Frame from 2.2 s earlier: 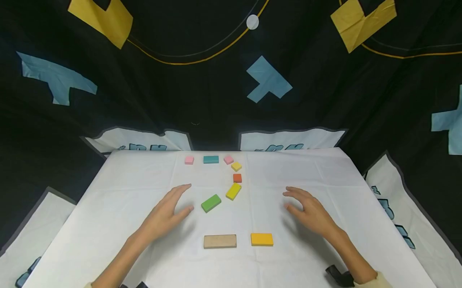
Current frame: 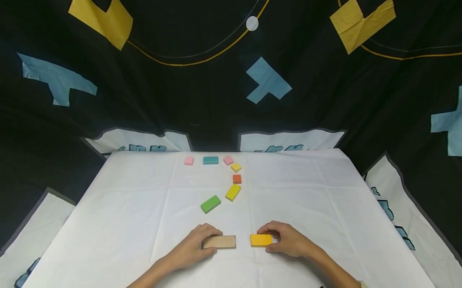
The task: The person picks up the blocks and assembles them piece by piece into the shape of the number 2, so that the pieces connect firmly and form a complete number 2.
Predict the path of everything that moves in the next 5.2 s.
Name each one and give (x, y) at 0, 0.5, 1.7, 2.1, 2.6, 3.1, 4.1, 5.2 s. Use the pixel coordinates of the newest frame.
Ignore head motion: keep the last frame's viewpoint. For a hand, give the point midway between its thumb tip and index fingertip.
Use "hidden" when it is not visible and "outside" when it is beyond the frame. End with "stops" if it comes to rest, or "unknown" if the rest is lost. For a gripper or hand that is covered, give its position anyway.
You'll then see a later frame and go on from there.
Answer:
long plain wooden block: (219, 242) (219, 242) (222, 230) (223, 228) stops
orange rectangular block: (261, 240) (261, 240) (261, 240) (261, 239) (260, 236) (258, 227) (250, 224) (249, 225)
left hand: (215, 241) (215, 241) (216, 229) (218, 226) stops
right hand: (256, 240) (255, 240) (255, 240) (255, 240) (255, 235) (252, 228) (244, 223) (242, 226)

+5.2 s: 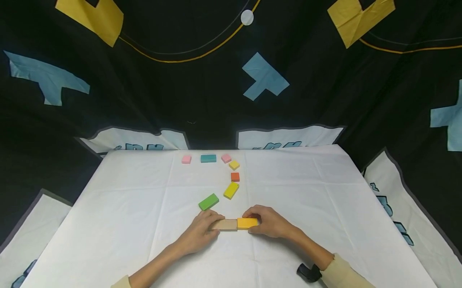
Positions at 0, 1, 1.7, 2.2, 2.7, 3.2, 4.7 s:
left hand: (216, 223) (216, 223) (216, 223) (211, 212) (200, 199) (202, 199) (204, 202)
right hand: (240, 224) (231, 224) stops

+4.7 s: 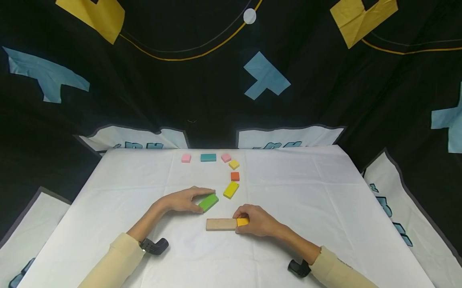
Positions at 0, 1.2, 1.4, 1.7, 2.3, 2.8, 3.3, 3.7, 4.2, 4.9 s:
green rectangular block: (209, 202) (212, 205) (214, 206) (216, 206) (220, 207) stops
left hand: (204, 201) (207, 203) (209, 203) (211, 204) (214, 206) stops

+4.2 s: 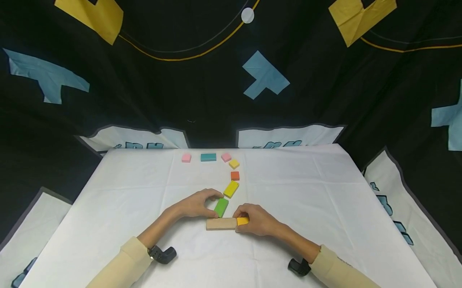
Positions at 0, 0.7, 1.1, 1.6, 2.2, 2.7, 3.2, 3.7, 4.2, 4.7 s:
right hand: (230, 224) (230, 223) (230, 224) (230, 224) (230, 224) (230, 223) (228, 220) (230, 200) (231, 188) (229, 187)

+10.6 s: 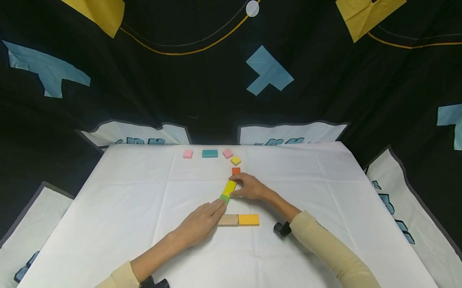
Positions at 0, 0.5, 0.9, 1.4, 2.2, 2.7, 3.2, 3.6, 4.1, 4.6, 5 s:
right hand: (224, 187) (225, 183) (230, 172) (231, 169) (230, 170) (230, 171) stops

